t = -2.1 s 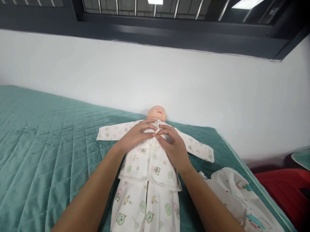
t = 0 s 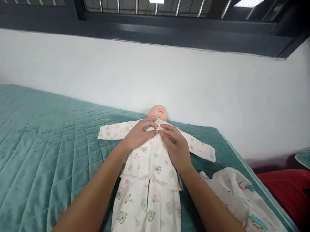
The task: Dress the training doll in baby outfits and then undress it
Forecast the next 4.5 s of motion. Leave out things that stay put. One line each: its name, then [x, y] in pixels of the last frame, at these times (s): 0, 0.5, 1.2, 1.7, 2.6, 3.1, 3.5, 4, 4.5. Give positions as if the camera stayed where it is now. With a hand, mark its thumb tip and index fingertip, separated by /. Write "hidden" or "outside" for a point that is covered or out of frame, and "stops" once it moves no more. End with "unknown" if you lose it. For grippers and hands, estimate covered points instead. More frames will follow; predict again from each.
left hand: [158, 131]/[158, 131] [160, 131]/[162, 133] [159, 131]/[160, 133] [154, 149]/[155, 151] [154, 152]/[156, 149] [154, 153]/[156, 149] stops
right hand: [163, 134]/[158, 133] [162, 135]/[162, 133] [162, 152]/[163, 138] [162, 156]/[159, 152] [161, 156]/[158, 151] [163, 156]/[157, 149] stops

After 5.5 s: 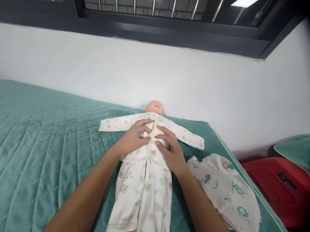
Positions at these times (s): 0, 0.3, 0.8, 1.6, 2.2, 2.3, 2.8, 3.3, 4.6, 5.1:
white printed baby shirt: [151, 139] [150, 138] [151, 138] [151, 138] [154, 130] [154, 130] [173, 139] [169, 128] [175, 141] [176, 141]
left hand: [151, 138]/[151, 137] [150, 137]/[149, 137] [150, 139]/[154, 139] [153, 135]/[153, 137] [137, 121]/[132, 120] [139, 123]/[135, 120] [115, 127]/[123, 120] [133, 122]/[136, 116] [126, 118]/[128, 115] [126, 118]/[127, 115]
right hand: [157, 141]/[155, 139] [157, 143]/[153, 138] [158, 142]/[155, 138] [158, 142]/[153, 132] [158, 145]/[146, 137] [157, 144]/[147, 138] [184, 136]/[182, 135] [170, 136]/[168, 129] [170, 129]/[171, 122] [173, 131]/[175, 124]

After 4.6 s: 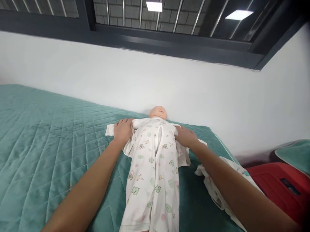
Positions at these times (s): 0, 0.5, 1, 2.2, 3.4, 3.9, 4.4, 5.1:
baby training doll: [155, 142] [155, 142] [155, 142] [158, 142] [156, 139] [158, 140] [157, 140] [151, 136]
white printed baby shirt: [180, 145] [180, 145] [139, 125] [134, 139] [133, 138] [133, 138] [182, 142] [179, 148]
left hand: [132, 122]/[133, 119] [132, 122]/[133, 119] [131, 121]/[132, 117] [126, 123]/[131, 118] [129, 124]/[132, 119] [128, 127]/[130, 120] [179, 131]/[174, 133] [181, 133]/[179, 132]
right hand: [174, 133]/[175, 127] [177, 136]/[178, 129] [153, 120]/[149, 115] [140, 124]/[141, 122] [147, 114]/[145, 115] [184, 133]/[179, 127] [187, 133]/[185, 130] [191, 133]/[189, 133]

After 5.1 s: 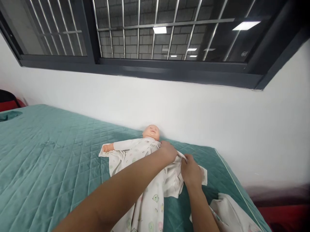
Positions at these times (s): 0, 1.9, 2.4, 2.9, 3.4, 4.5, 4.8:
white printed baby shirt: [173, 174] [173, 174] [172, 176] [162, 176] stops
white printed baby pants: [146, 205] [146, 205] [146, 205] [146, 205] [133, 195] [132, 201] [130, 201]
left hand: [173, 158]/[172, 156] [168, 155]/[170, 152] [169, 155]/[169, 152] [128, 151]/[128, 155] [130, 144]/[130, 142] [135, 150]/[138, 148] [135, 153]/[141, 153]
right hand: [186, 159]/[184, 157] [190, 157]/[187, 154] [192, 156]/[192, 153] [171, 152]/[171, 153] [157, 154]/[159, 156] [156, 154]/[158, 156] [157, 154]/[159, 152]

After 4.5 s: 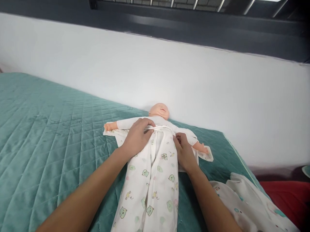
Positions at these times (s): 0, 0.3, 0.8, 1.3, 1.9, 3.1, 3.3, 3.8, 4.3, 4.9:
white printed baby pants: [151, 182] [150, 183] [149, 186] [148, 197] [147, 206] [147, 208] [148, 203] [149, 206] [146, 215] outside
left hand: [151, 129]/[154, 127] [152, 133]/[159, 133] [152, 137]/[160, 136] [147, 140]/[150, 142] [126, 160]/[132, 154] [131, 160]/[135, 151] [134, 154]/[137, 148] [129, 176]/[131, 169] [123, 190]/[133, 172] outside
right hand: [173, 136]/[173, 138] [176, 135]/[176, 134] [165, 143]/[169, 139] [163, 147]/[168, 149] [165, 151]/[171, 156] [169, 171]/[174, 166] [167, 174]/[175, 163] [166, 169]/[173, 172] [165, 215]/[173, 223] outside/[163, 226]

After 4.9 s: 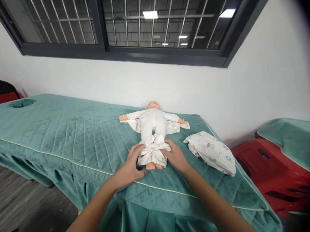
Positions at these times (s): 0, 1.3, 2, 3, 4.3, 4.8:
baby training doll: [154, 122] [154, 122] [154, 122] [154, 122] [118, 109] [104, 110]
white printed baby pants: [153, 152] [151, 177] [176, 184] [130, 119] [117, 134] [117, 134]
right hand: [162, 148]/[161, 144] [178, 153]/[188, 164] unknown

